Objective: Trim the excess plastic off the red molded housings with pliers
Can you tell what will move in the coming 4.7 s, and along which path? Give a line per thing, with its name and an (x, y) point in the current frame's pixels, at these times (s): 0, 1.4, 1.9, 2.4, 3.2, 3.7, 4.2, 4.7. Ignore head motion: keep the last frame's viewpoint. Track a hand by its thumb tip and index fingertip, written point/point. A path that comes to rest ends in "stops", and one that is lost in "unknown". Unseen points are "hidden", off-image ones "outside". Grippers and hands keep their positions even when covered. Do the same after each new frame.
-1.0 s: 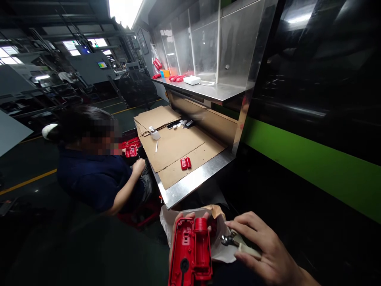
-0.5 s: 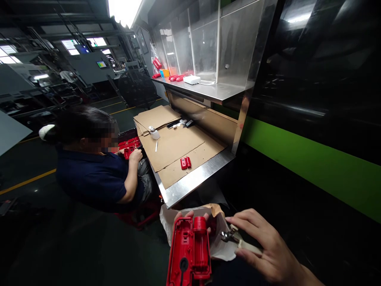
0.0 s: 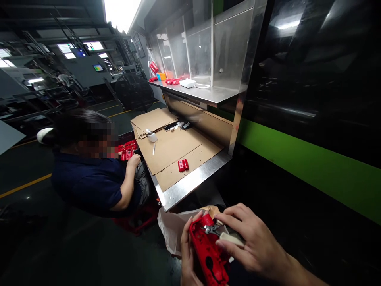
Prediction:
metal pliers with cream handles: (223, 234) (233, 223) (228, 240) (254, 247) (260, 197) (200, 255) (198, 256) (200, 253)
red molded plastic housing: (208, 249) hidden (231, 265) (231, 251) (202, 248) (198, 269) (199, 267) (201, 265)
right hand: (220, 242)/(213, 219) (224, 247)/(224, 222) (226, 243)/(226, 241) (245, 265)/(253, 266) (265, 202)/(253, 197) (201, 274)/(198, 238) (198, 269)/(196, 237) (201, 268)/(200, 235)

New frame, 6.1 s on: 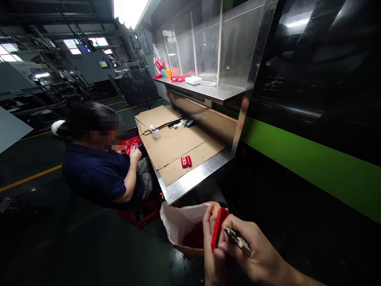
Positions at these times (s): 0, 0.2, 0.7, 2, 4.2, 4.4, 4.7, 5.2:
metal pliers with cream handles: (237, 240) (246, 259) (296, 193) hidden (223, 248) (223, 248) stops
red molded plastic housing: (218, 229) (221, 236) (203, 243) (200, 235) hidden hidden (191, 247) (192, 245)
left hand: (213, 245)/(211, 205) (232, 249)/(211, 211) (164, 272)/(192, 208) (184, 222)/(192, 203) unknown
right hand: (221, 246)/(226, 248) (230, 253)/(233, 258) (298, 202)/(296, 198) unknown

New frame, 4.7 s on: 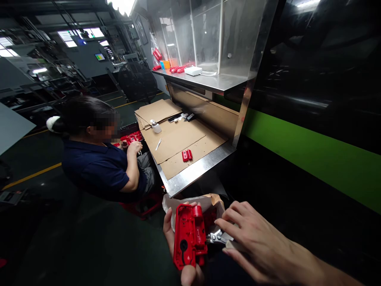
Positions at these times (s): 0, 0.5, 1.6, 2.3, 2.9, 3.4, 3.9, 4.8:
metal pliers with cream handles: (223, 238) (223, 240) (223, 233) (222, 235) (224, 236) (221, 236) (220, 231) (216, 232)
red molded plastic housing: (190, 237) (191, 234) (186, 226) (191, 226) (190, 226) (193, 224) (195, 222) (190, 222)
left hand: (181, 285)/(168, 211) (185, 284)/(172, 209) (166, 264)/(175, 203) (169, 258)/(178, 201) (171, 259)/(178, 203) (168, 240)/(179, 204) (175, 231)/(183, 200) (169, 228)/(178, 200)
right hand: (227, 251)/(223, 237) (229, 256)/(219, 239) (227, 249)/(216, 226) (227, 251)/(215, 231) (231, 252)/(218, 233) (224, 245)/(214, 226) (221, 238)/(215, 220) (219, 234)/(215, 227)

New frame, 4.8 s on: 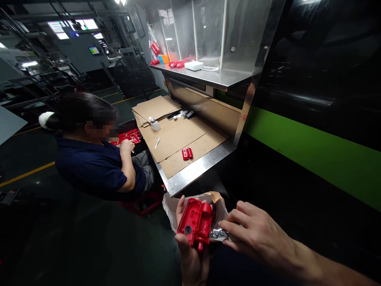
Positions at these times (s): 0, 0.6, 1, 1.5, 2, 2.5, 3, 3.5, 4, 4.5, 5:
metal pliers with cream handles: (221, 234) (221, 231) (224, 228) (226, 233) (228, 236) (229, 234) (235, 224) (232, 235) (235, 237) (232, 236) (239, 252)
red molded plastic housing: (195, 224) (192, 224) (193, 224) (194, 226) (199, 226) (199, 224) (197, 226) (201, 227) (206, 226) (205, 224) (203, 222)
left hand: (174, 233)/(181, 201) (172, 239)/(178, 202) (171, 243)/(178, 202) (174, 247)/(178, 201) (180, 248)/(183, 202) (181, 243)/(182, 200) (175, 248)/(181, 200) (179, 250)/(187, 202) (182, 242)/(192, 200) (184, 237)/(192, 198) (186, 246)/(185, 200)
right hand: (225, 236)/(221, 229) (226, 234)/(220, 227) (228, 230)/(221, 221) (230, 239)/(221, 222) (229, 242)/(223, 223) (229, 237)/(226, 227) (238, 228)/(232, 213) (233, 242)/(226, 224) (236, 248)/(227, 228) (234, 246)/(228, 232) (242, 270)/(233, 251)

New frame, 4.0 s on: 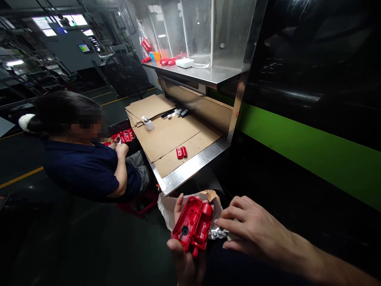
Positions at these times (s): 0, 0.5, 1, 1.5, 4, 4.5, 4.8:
metal pliers with cream handles: (222, 234) (220, 233) (225, 249) (226, 234) hidden hidden hidden
red molded plastic housing: (193, 225) (192, 223) (189, 221) (188, 222) (166, 135) stops
red molded plastic housing: (182, 152) (182, 152) (182, 152) (182, 152) (182, 152) (188, 149) (208, 189)
left hand: (166, 242)/(181, 199) (168, 237)/(181, 198) (169, 246)/(173, 200) (158, 241)/(175, 199) (180, 145)/(175, 136) (193, 151)/(188, 146) (198, 180)/(200, 174)
right hand: (223, 245)/(215, 226) (221, 243)/(216, 229) (227, 266)/(219, 248) (225, 247)/(215, 225) unknown

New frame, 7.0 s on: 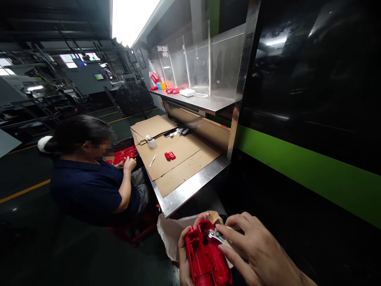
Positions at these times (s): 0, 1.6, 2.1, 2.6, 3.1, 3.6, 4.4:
metal pliers with cream handles: (221, 239) (223, 239) (227, 228) (261, 205) (262, 204) (248, 238) outside
red molded plastic housing: (207, 255) hidden hidden (194, 254) (190, 259) (202, 266) (206, 272)
right hand: (225, 244)/(214, 230) (220, 245)/(215, 235) (221, 234)/(217, 224) (261, 208)/(256, 202) (263, 208)/(257, 201) (255, 249)/(240, 224) outside

